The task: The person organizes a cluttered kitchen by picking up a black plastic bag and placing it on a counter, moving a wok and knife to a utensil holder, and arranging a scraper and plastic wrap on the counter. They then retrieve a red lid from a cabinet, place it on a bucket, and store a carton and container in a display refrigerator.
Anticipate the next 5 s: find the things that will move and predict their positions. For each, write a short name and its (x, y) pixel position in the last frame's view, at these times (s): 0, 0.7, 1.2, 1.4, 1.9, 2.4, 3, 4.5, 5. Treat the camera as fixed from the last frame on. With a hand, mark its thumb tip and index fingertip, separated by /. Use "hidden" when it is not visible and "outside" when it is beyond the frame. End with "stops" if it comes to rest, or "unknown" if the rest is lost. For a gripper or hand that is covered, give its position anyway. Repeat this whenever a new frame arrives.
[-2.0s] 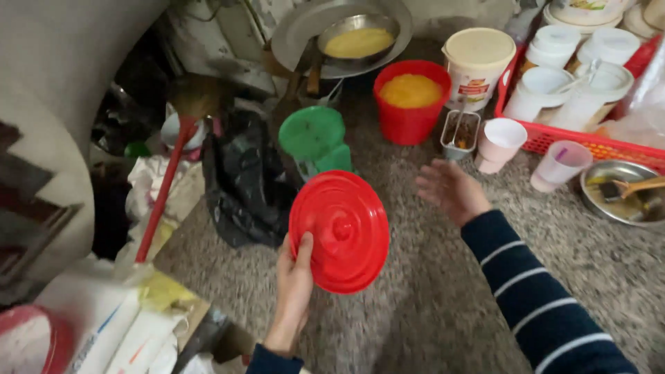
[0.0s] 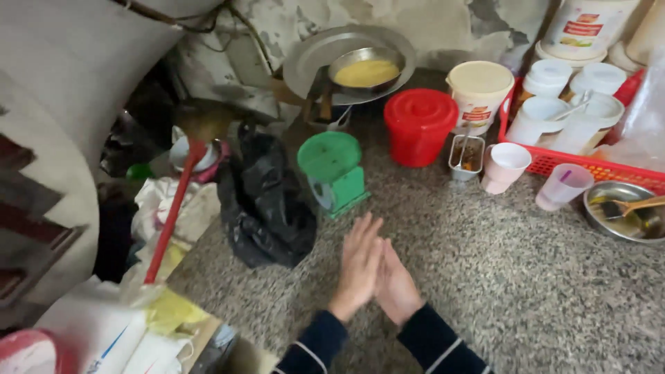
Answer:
left hand: (379, 245)/(382, 222) (479, 368)/(479, 346) outside outside outside outside outside unknown
right hand: (375, 241)/(350, 235) outside outside outside outside outside outside unknown

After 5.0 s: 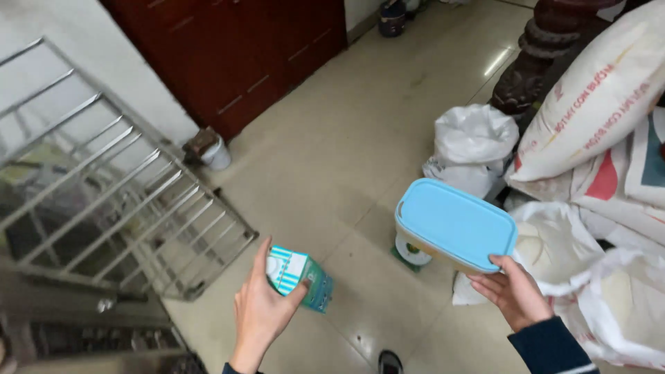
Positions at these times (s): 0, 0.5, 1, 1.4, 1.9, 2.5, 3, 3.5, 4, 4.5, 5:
teal milk carton: (298, 277) (311, 105) outside outside outside outside outside outside outside outside outside
plastic container with blue lid: (455, 226) (439, 79) (481, 11) outside outside outside outside outside outside outside outside
left hand: (304, 283)/(268, 237) (314, 89)/(299, 61) outside outside outside outside outside outside outside outside outside
right hand: (494, 255)/(491, 261) (451, 93)/(451, 104) (484, 16)/(480, 35) outside outside outside outside outside outside outside outside

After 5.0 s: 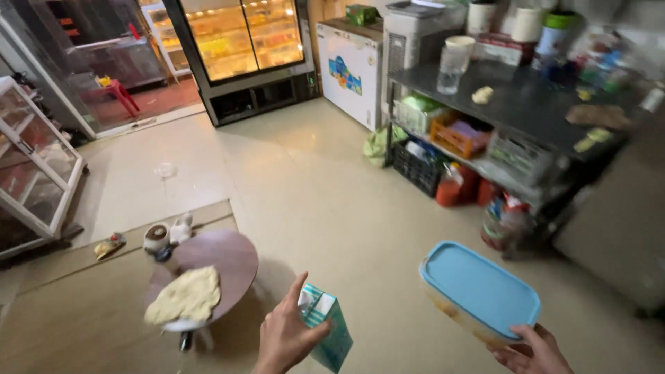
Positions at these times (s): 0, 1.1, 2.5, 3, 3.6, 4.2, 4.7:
teal milk carton: (325, 326) (301, 95) (236, 45) (215, 42) (208, 46) (207, 48) (213, 52)
plastic container with blue lid: (479, 292) (352, 85) (267, 46) (248, 52) (235, 53) (231, 57) (236, 59)
sliding glass refrigerator door: (220, 39) (220, 39) (220, 39) (220, 39) (225, 37) (227, 45) (242, 44)
left hand: (325, 325)/(304, 273) (302, 94)/(290, 85) (236, 44)/(225, 42) (216, 40)/(206, 38) (208, 43)/(196, 44) (209, 46)/(199, 47) (216, 53)/(209, 51)
right hand: (510, 321)/(510, 322) (362, 89)/(362, 95) (274, 38)/(274, 40) (253, 42)/(250, 44) (237, 46)/(234, 49) (233, 51)/(231, 55) (238, 52)/(238, 56)

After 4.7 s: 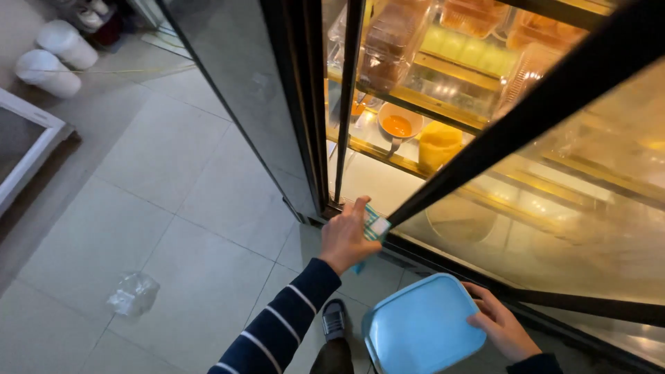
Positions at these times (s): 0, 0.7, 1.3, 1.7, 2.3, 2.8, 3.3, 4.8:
teal milk carton: (372, 229) (375, 169) (366, 179) (366, 179) (366, 179) hidden hidden hidden
plastic container with blue lid: (424, 325) (419, 278) (360, 273) (306, 248) (284, 229) (564, 363) hidden hidden
sliding glass refrigerator door: (561, 187) (587, 257) (570, 164) (540, 118) (551, 104) (583, 79) stops
sliding glass refrigerator door: (618, 332) (618, 332) (618, 332) (618, 332) (618, 332) (618, 332) (618, 332) outside
left hand: (378, 242)/(369, 200) (383, 174)/(364, 155) (308, 207)/(304, 192) (214, 241)/(201, 221) (194, 256)/(177, 234) (565, 318)/(577, 287) outside outside
right hand: (467, 312)/(460, 283) (463, 278)/(465, 230) (404, 258)/(404, 207) (345, 226)/(353, 181) (329, 214)/(340, 171) outside/(612, 347) unknown

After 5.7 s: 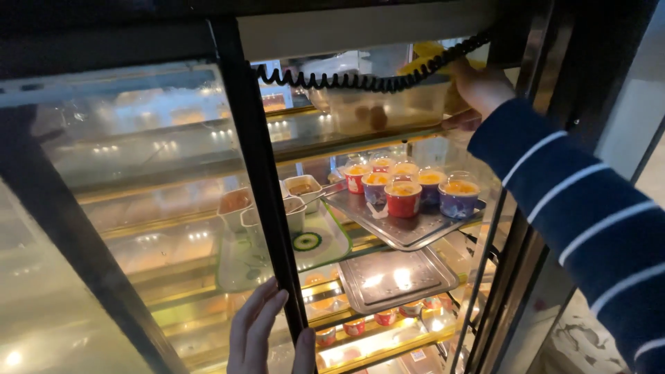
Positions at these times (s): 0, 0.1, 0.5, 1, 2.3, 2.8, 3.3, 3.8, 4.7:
sliding glass refrigerator door: (156, 223) (154, 224) (173, 218) (289, 222) (509, 334) hidden hidden hidden hidden
left hand: (310, 326)/(286, 290) (313, 327)/(289, 292) (332, 345)/(289, 279) (418, 296)/(413, 241) outside unknown
right hand: (449, 58)/(457, 78) (435, 62)/(461, 66) (425, 86)/(421, 68) (480, 321)/(473, 307) outside unknown

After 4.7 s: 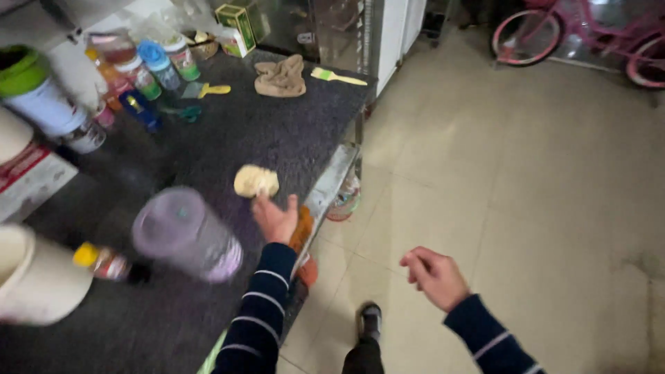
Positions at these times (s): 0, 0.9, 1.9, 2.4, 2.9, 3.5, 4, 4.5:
small lump of dough: (256, 181) (463, 71) outside outside outside outside outside outside
left hand: (292, 197)/(258, 188) (464, 67)/(450, 76) outside outside outside outside outside outside
right hand: (409, 255)/(402, 267) (500, 77)/(488, 79) outside outside outside outside outside outside

